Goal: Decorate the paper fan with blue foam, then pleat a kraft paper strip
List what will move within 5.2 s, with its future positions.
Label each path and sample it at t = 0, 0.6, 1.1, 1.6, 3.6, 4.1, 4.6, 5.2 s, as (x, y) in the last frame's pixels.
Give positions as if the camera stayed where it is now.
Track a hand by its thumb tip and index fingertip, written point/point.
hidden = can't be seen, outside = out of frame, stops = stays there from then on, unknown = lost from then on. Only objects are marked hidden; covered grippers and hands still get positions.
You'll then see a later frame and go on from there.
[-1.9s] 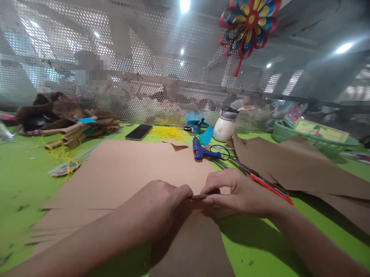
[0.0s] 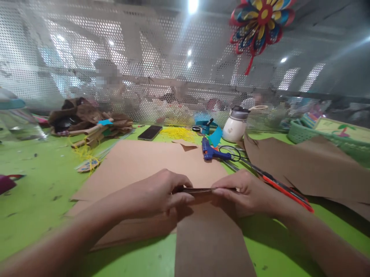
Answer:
kraft paper strip: (208, 235) (200, 230) (188, 234) (194, 241) (236, 235) (189, 244) (192, 241) (195, 244)
left hand: (194, 198)/(193, 204) (187, 183)/(182, 192) (193, 185)/(192, 188) (189, 194)/(188, 203) unknown
right hand: (215, 194)/(216, 206) (212, 186)/(212, 196) (207, 189)/(205, 199) (201, 197)/(204, 207) (217, 177)/(205, 180) (198, 191)/(197, 197) (202, 190)/(201, 194) (196, 193)/(197, 195)

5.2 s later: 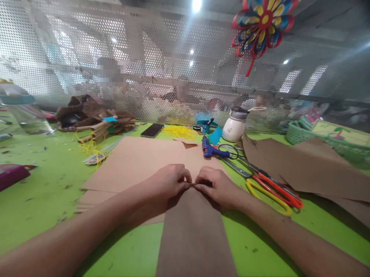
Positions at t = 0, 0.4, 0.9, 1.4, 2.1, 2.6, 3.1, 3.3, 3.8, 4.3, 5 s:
kraft paper strip: (194, 231) (193, 232) (194, 233) (193, 235) (200, 234) (197, 235) (194, 229) (193, 230) (204, 227) (201, 224) (201, 222)
left hand: (187, 185)/(189, 186) (184, 184)/(189, 188) (173, 188)/(182, 192) (170, 186)/(180, 192) (178, 188)/(177, 192) (174, 187)/(176, 194) (179, 163)/(178, 170) (191, 173)/(174, 185) (203, 182)/(186, 193) (197, 185)/(191, 195) (197, 186)/(195, 194)
right hand: (195, 186)/(196, 188) (199, 187)/(198, 190) (206, 185)/(202, 190) (209, 187)/(205, 191) (206, 185)/(202, 187) (208, 189)/(204, 193) (209, 185)/(202, 186) (209, 186)/(196, 181) (208, 185)/(197, 181) (210, 176)/(203, 174) (205, 184)/(205, 187)

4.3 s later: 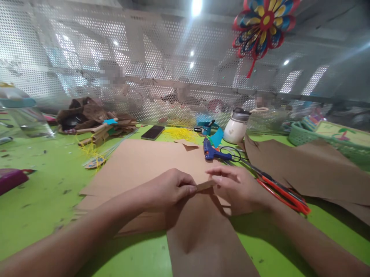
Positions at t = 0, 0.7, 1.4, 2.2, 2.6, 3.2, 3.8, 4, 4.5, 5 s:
kraft paper strip: (203, 232) (204, 230) (203, 233) (212, 234) (207, 235) (207, 235) (199, 233) (198, 233) (221, 232) (209, 229)
left hand: (199, 190)/(192, 201) (199, 191)/(197, 200) (201, 192)/(195, 201) (200, 192)/(187, 205) (202, 194)/(193, 203) (196, 194)/(190, 201) (188, 188)/(181, 195) (187, 186)/(180, 193) (197, 197)/(197, 201) (197, 183)/(199, 185)
right hand: (213, 181)/(205, 178) (207, 189)/(207, 192) (204, 191)/(204, 193) (210, 187)/(214, 192) (205, 191)/(209, 196) (207, 190)/(210, 197) (212, 183)/(216, 191) (216, 183)/(216, 191) (225, 202)/(204, 175) (214, 191)/(210, 195)

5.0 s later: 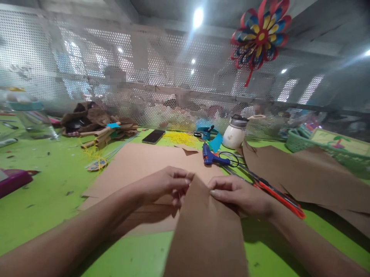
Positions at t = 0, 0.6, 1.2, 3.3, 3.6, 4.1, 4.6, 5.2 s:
kraft paper strip: (207, 231) (199, 237) (197, 240) (197, 243) (196, 242) (195, 245) (197, 246) (198, 238)
left hand: (196, 185)/(198, 189) (191, 190)/(191, 194) (189, 190)/(190, 192) (192, 196)/(189, 200) (193, 192)/(187, 192) (190, 196)/(187, 199) (185, 203)/(187, 202) (184, 192)/(187, 190)
right hand: (212, 194)/(208, 198) (200, 188)/(198, 193) (201, 191)/(200, 194) unknown

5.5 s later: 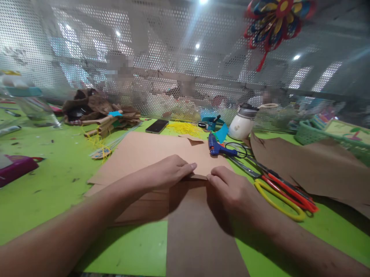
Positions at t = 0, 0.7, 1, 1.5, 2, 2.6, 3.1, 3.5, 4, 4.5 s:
kraft paper strip: (201, 228) (211, 223) (205, 224) (211, 226) (206, 231) (201, 232) (204, 231) (197, 230) (198, 226) (199, 223)
left hand: (201, 166)/(186, 183) (207, 177)/(194, 186) (204, 180)/(195, 190) (207, 183)/(198, 195) (206, 185)/(195, 193) (207, 187)/(197, 195) (201, 184)/(190, 196) (198, 178)/(189, 187) (198, 172)/(184, 179) (198, 157)/(194, 174)
right hand: (213, 186)/(213, 192) (218, 176)/(210, 164) (210, 176)/(214, 187) (212, 178)/(215, 187) (212, 179)/(220, 189) (209, 188)/(210, 196) (213, 186)/(215, 197) (213, 183)/(218, 194) (217, 181)/(222, 193) (213, 178)/(218, 188)

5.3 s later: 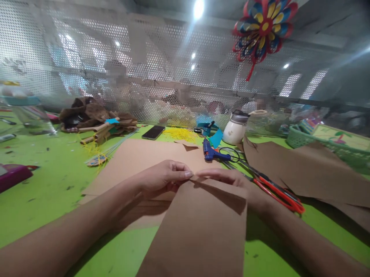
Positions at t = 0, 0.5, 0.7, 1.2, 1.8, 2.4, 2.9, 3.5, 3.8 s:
kraft paper strip: (202, 229) (203, 230) (199, 230) (194, 235) (195, 236) (192, 240) (191, 242) (193, 240) (195, 238)
right hand: (213, 195)/(199, 176) (211, 190)/(197, 193) (204, 190)/(195, 194) (200, 186)/(198, 189) (202, 187)/(200, 193) (200, 188)/(199, 192) (205, 188)/(205, 193) (203, 190)/(206, 190) (203, 190)/(204, 190)

